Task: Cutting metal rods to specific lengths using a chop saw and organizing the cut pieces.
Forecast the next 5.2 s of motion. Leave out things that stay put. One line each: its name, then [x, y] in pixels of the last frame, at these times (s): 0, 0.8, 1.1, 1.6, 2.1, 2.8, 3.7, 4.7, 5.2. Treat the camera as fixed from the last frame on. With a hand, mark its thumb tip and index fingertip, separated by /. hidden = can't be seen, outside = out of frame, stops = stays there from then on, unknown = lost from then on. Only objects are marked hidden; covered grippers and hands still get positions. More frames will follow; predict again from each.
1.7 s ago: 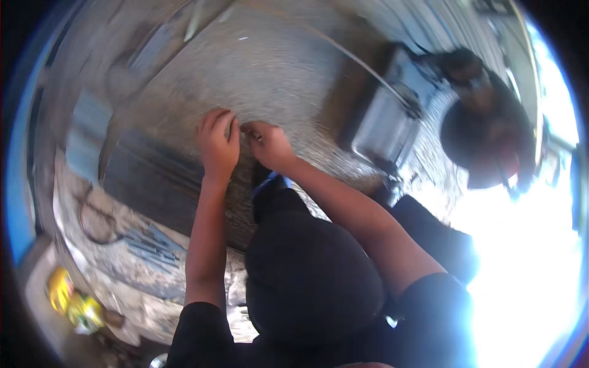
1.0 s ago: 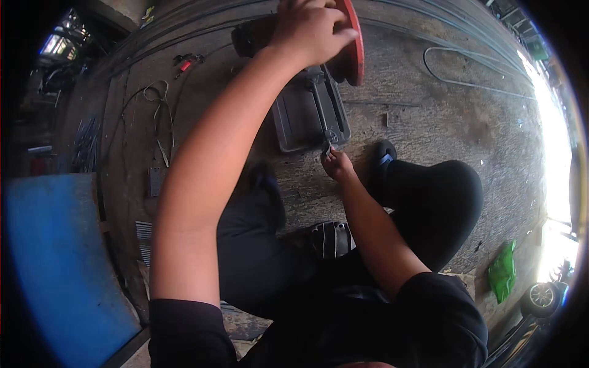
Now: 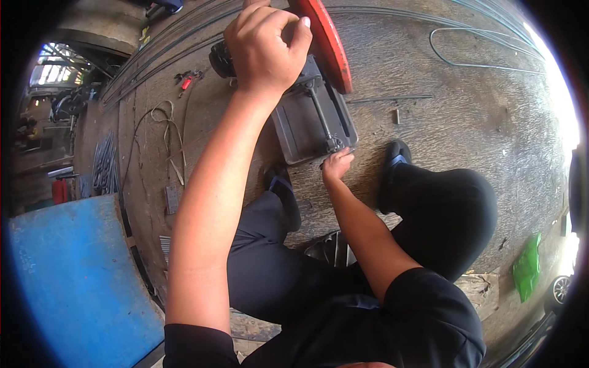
red chop saw: [318, 66] [322, 66] [318, 72] [316, 72] [318, 64] [311, 64] [307, 61] [315, 61] [315, 63]
left hand: [309, 14]/[293, 21] [303, 13]/[292, 18] [299, 14]/[291, 21] [297, 15]/[291, 20] [286, 24]/[292, 20] [266, 17]/[270, 11] [273, 23]/[278, 19] [280, 21]/[282, 18] [283, 21]/[286, 15]
right hand: [345, 147]/[341, 154] [335, 163]/[334, 158] [335, 159]/[337, 158] [346, 156]/[337, 155] [337, 151]/[332, 154] [330, 153]/[322, 154] [293, 197]/[291, 194] [326, 156]/[333, 157] [297, 191]/[300, 185]

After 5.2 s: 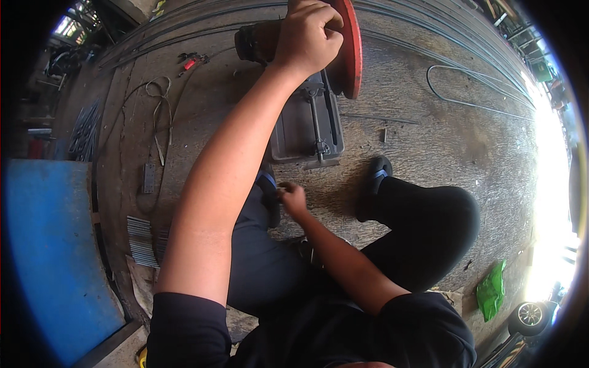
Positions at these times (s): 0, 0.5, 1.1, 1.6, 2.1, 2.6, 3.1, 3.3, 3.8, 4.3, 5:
red chop saw: [331, 72] [331, 73] [332, 73] [330, 76] [331, 75] [330, 79] [318, 58] stops
long metal rod: hidden hidden hidden hidden hidden hidden hidden [263, 97] [259, 109] [275, 105] [334, 98]
left hand: [335, 26]/[340, 22] [334, 24]/[337, 21] [333, 26]/[336, 23] [332, 25]/[335, 22] [333, 24]/[336, 23] [333, 26]/[336, 26] [274, 69]/[278, 57] [225, 108]/[226, 107] [199, 118]/[204, 116] [246, 103]/[251, 101] [249, 104]/[252, 108]
right hand: [282, 189]/[285, 185] [307, 173]/[305, 168] [336, 161]/[331, 161] [292, 176]/[294, 174] [279, 197]/[275, 194] [324, 159]/[324, 162] [383, 145]/[386, 139] [417, 122]/[423, 118] [379, 121]/[378, 115] [375, 117]/[375, 117] [382, 121]/[384, 129]

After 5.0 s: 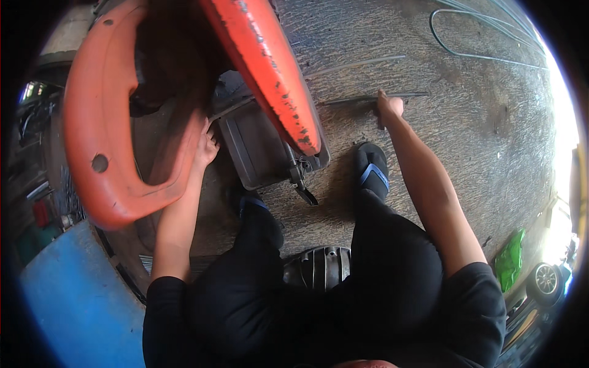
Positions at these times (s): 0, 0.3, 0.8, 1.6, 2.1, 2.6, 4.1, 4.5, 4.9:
long metal rod: [308, 75] [310, 73] [299, 79] [292, 81] stops
short metal rod: [375, 98] [380, 95] [362, 76] [365, 75] [361, 73] [354, 69] stops
left hand: [203, 119]/[210, 118] [198, 118]/[206, 114] [203, 117]/[211, 112] [191, 117]/[205, 110] [192, 114]/[207, 107] [191, 117]/[206, 112] [190, 122]/[198, 119] [186, 125]/[196, 120] [187, 124]/[199, 116]
right hand: [378, 93]/[381, 103] [383, 90]/[387, 99] [375, 68]/[371, 72] [375, 69]/[371, 69] [372, 67]/[367, 67] [368, 63]/[363, 64] [363, 60]/[364, 60] [367, 62]/[363, 63] [367, 63]/[363, 65]

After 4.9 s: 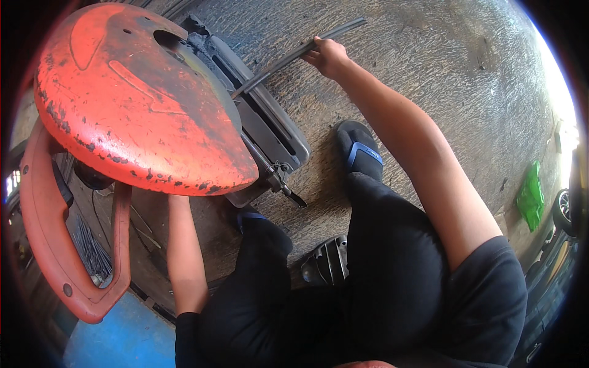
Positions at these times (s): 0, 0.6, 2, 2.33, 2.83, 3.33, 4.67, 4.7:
red chop saw: [156, 127] [156, 127] [170, 120] [229, 114] [244, 116] [247, 112] [244, 107] [243, 108]
short metal rod: [304, 49] [304, 50] [300, 52] [294, 49] stops
left hand: [165, 162]/[173, 151] [166, 162]/[174, 154] [55, 255]/[52, 219] [215, 252]/[211, 239] [251, 244]/[250, 233] [252, 242]/[251, 232] [235, 239]/[230, 226] [235, 239]/[231, 226]
right hand: [315, 38]/[311, 41] [314, 38]/[311, 41] [303, 38]/[302, 43] [300, 36]/[300, 41] stops

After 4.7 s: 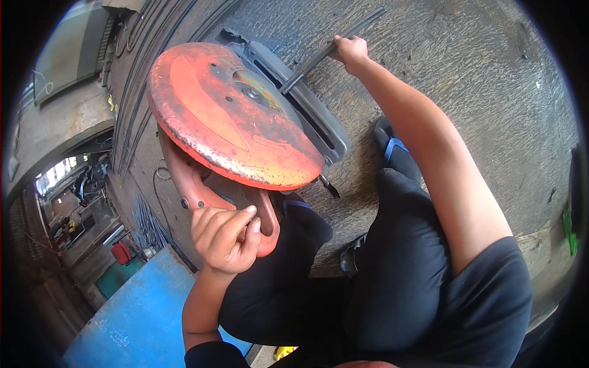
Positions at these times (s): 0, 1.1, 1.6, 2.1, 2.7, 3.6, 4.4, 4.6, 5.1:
short metal rod: [330, 49] [331, 50] [330, 50] [332, 49] [331, 50] [330, 48] [330, 50] [329, 50] [356, 58]
left hand: [255, 218]/[250, 207] [275, 213]/[276, 203] stops
right hand: [334, 37]/[339, 39] [336, 37]/[338, 42] [336, 37]/[338, 42] [335, 39]/[337, 42] [335, 38]/[339, 41] [337, 37]/[339, 39] [337, 38]/[338, 38] [337, 38]/[339, 38] [368, 46]/[375, 49]

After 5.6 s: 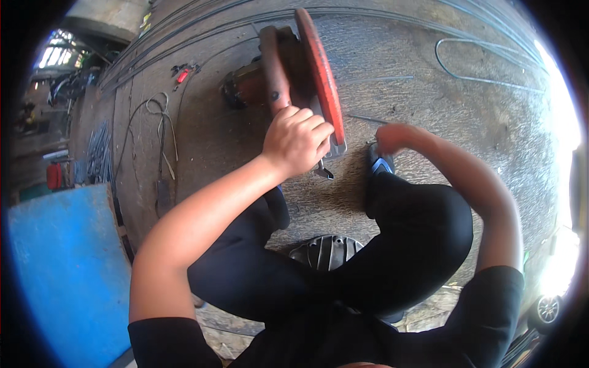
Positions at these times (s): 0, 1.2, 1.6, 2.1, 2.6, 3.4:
right hand: [380, 151]/[389, 148] [324, 169]/[331, 164] [319, 166]/[318, 164] [326, 165]/[328, 167] [325, 166]/[332, 160] [323, 163]/[327, 162]

